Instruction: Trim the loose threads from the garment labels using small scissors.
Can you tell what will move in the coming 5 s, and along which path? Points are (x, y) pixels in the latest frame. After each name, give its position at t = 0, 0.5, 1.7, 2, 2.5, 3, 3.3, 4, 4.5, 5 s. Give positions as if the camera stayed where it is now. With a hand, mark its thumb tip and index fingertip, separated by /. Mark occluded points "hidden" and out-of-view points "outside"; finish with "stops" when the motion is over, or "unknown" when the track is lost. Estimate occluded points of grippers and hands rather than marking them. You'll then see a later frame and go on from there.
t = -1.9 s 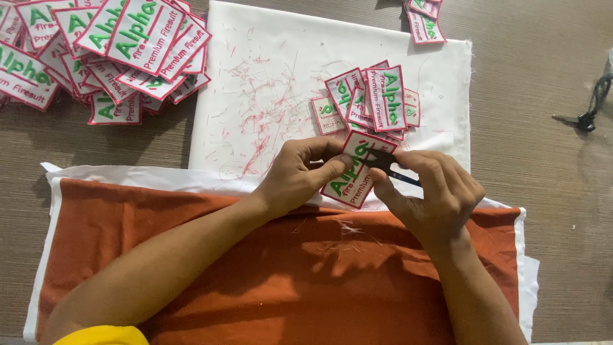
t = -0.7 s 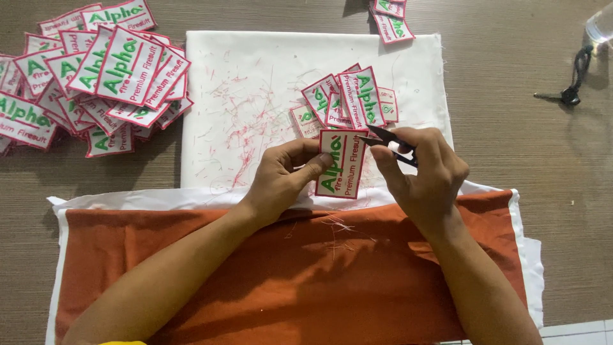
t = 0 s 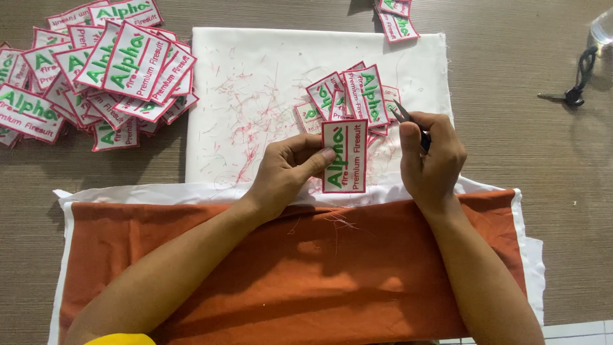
black thread snips: (412, 126) (409, 125) (414, 134) (416, 134) (436, 131) (431, 138) (416, 137) (405, 149) (395, 152) (410, 139)
red-bordered Alpha label: (344, 157) (346, 159) (233, 65) (170, 83) stops
red-bordered Alpha label: (367, 97) (367, 97) (367, 97) (367, 97) (367, 97) (380, 114) (387, 150) (367, 138) (362, 112) (352, 107)
left hand: (336, 151)/(340, 140) (339, 166)/(336, 148) (220, 88)/(197, 59) (130, 74)/(105, 31) (369, 107)/(337, 75) (364, 99)/(372, 82) (380, 117)/(380, 117) (379, 104)/(377, 106) (363, 117)/(364, 106) (359, 103)/(351, 98)
right hand: (410, 125)/(412, 116) (409, 119)/(407, 114) (405, 125)/(407, 125) (398, 129)/(411, 125) (429, 112)/(410, 124) (409, 119)/(409, 116) (398, 124)/(392, 132) (382, 139)/(381, 143) (376, 144)/(374, 143) (392, 135)/(382, 129)

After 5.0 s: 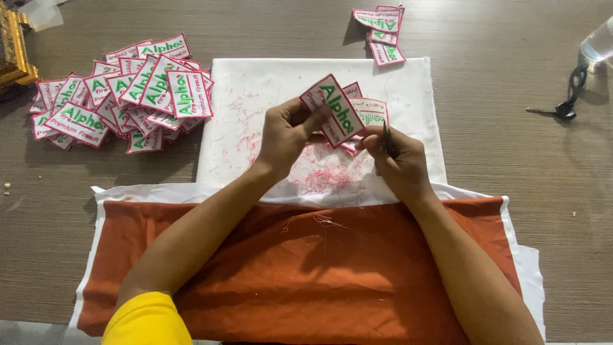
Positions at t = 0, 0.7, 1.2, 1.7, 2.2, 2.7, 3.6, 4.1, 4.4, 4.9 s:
black thread snips: (388, 140) (394, 139) (384, 143) (376, 142) (385, 147) (376, 152) (396, 145) (393, 134) (380, 130) (373, 146)
red-bordered Alpha label: (332, 110) (355, 158) (346, 144) (352, 154) (348, 155) (346, 160) (369, 141) (343, 140) (328, 135) (322, 132)
left hand: (335, 105)/(331, 103) (357, 142)/(360, 143) (340, 127)/(340, 115) (347, 134)/(351, 122) (345, 133)/(344, 119) (338, 135)/(337, 111) (339, 163)/(356, 120) (350, 148)/(352, 159) (343, 144)/(341, 145) (339, 145)/(339, 143)
right hand: (370, 135)/(364, 133) (376, 136)/(366, 145) (371, 139)/(379, 130) (363, 136)/(382, 129) (369, 137)/(384, 139) (359, 145)/(378, 141) (387, 133)/(383, 135) (378, 134)/(375, 147) (388, 134)/(369, 141) (357, 148)/(382, 138)

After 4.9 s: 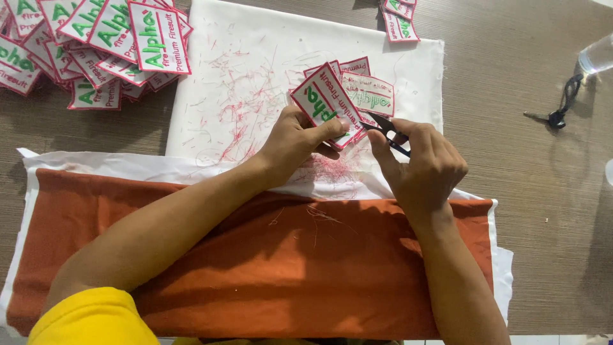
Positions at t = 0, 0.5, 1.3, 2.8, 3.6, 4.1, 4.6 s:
black thread snips: (387, 130) (420, 119) (457, 127) hidden (432, 125) (460, 121) (405, 143)
red-bordered Alpha label: (328, 106) (331, 113) (336, 122) (356, 150) (351, 133) (352, 136) (347, 144)
left hand: (348, 124)/(346, 122) (349, 130)/(346, 122) (355, 138)/(353, 135) (363, 159)/(355, 77) (353, 135)/(349, 106) (353, 139)/(356, 112) (359, 128)/(362, 127)
right hand: (369, 131)/(397, 122) (449, 109)/(406, 119) (455, 105)/(458, 102) (374, 134)/(370, 136) (406, 114)/(399, 119) (453, 106)/(419, 116) (375, 141)/(375, 137)

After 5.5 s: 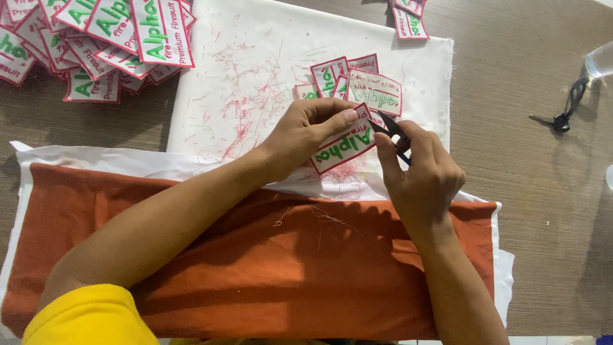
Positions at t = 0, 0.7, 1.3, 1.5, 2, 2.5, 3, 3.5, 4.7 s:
black thread snips: (395, 135) (395, 140) (387, 136) (394, 140) (390, 144) (396, 145) (392, 146) (398, 152) (422, 137)
red-bordered Alpha label: (343, 140) (344, 146) (343, 149) (343, 148) (344, 150) (346, 151) (345, 150) (346, 152) (355, 150)
left hand: (358, 112)/(368, 109) (365, 125)/(373, 121) (366, 134)/(369, 126) (357, 128)/(365, 122) (359, 130)/(368, 126) (361, 131)/(369, 126) (360, 125)/(368, 121) (359, 130)/(368, 126) (358, 131)/(367, 121)
right hand: (378, 131)/(398, 125) (379, 136)/(398, 130) (381, 136)/(394, 136) (383, 136)/(396, 136) (377, 142)/(391, 140) (378, 138)/(393, 139) (377, 143)/(392, 139) (381, 140)/(392, 145) (418, 130)/(423, 127)

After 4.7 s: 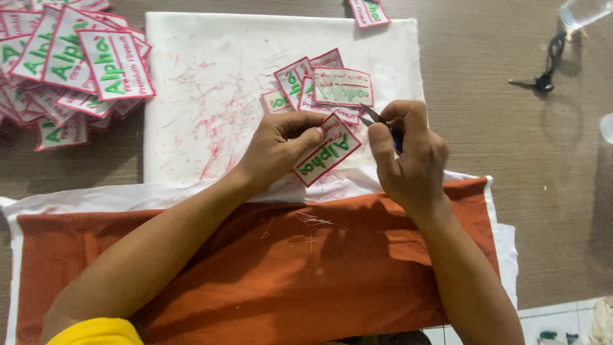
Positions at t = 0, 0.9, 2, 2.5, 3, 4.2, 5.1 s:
black thread snips: (385, 127) (378, 144) (368, 146) (384, 136) (381, 129) (382, 144) (424, 112)
left hand: (324, 131)/(333, 119) (331, 130)/(341, 108) (328, 131)/(332, 106) (332, 138)/(337, 113) (335, 135)/(339, 119) (331, 142)/(339, 112) (333, 142)/(339, 116)
right hand: (378, 122)/(386, 116) (355, 144)/(382, 132) (347, 144)/(369, 134) (345, 141)/(360, 131) (364, 123)/(359, 134) (358, 150)/(374, 135) (407, 101)/(396, 125)

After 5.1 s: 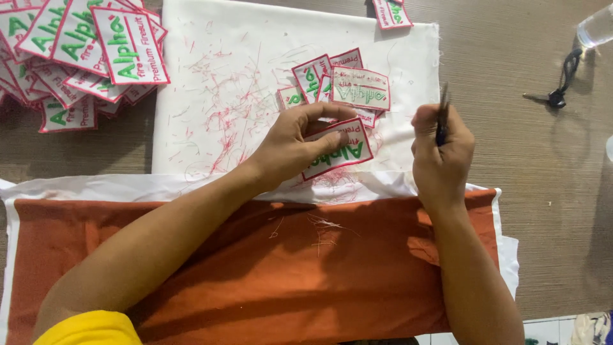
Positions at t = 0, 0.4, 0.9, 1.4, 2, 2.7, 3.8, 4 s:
black thread snips: (443, 117) (403, 139) (395, 144) (415, 137) (419, 151) (414, 140) (425, 130) (427, 127)
red-bordered Alpha label: (337, 149) (347, 129) (350, 137) (351, 140) (352, 139) (342, 151) (356, 137) (358, 137)
left hand: (348, 141)/(355, 115) (345, 132)/(351, 131) (343, 139)/(348, 147) (348, 151)/(348, 159) (357, 159)/(353, 162) (351, 131)/(344, 97) (358, 163)/(360, 129) (357, 167)/(362, 123)
right hand: (427, 105)/(411, 128) (390, 129)/(390, 142) (382, 132)/(382, 146) (414, 123)/(403, 146) (391, 127)/(397, 148) (366, 149)/(386, 96) (390, 120)/(383, 129) (395, 118)/(384, 127)

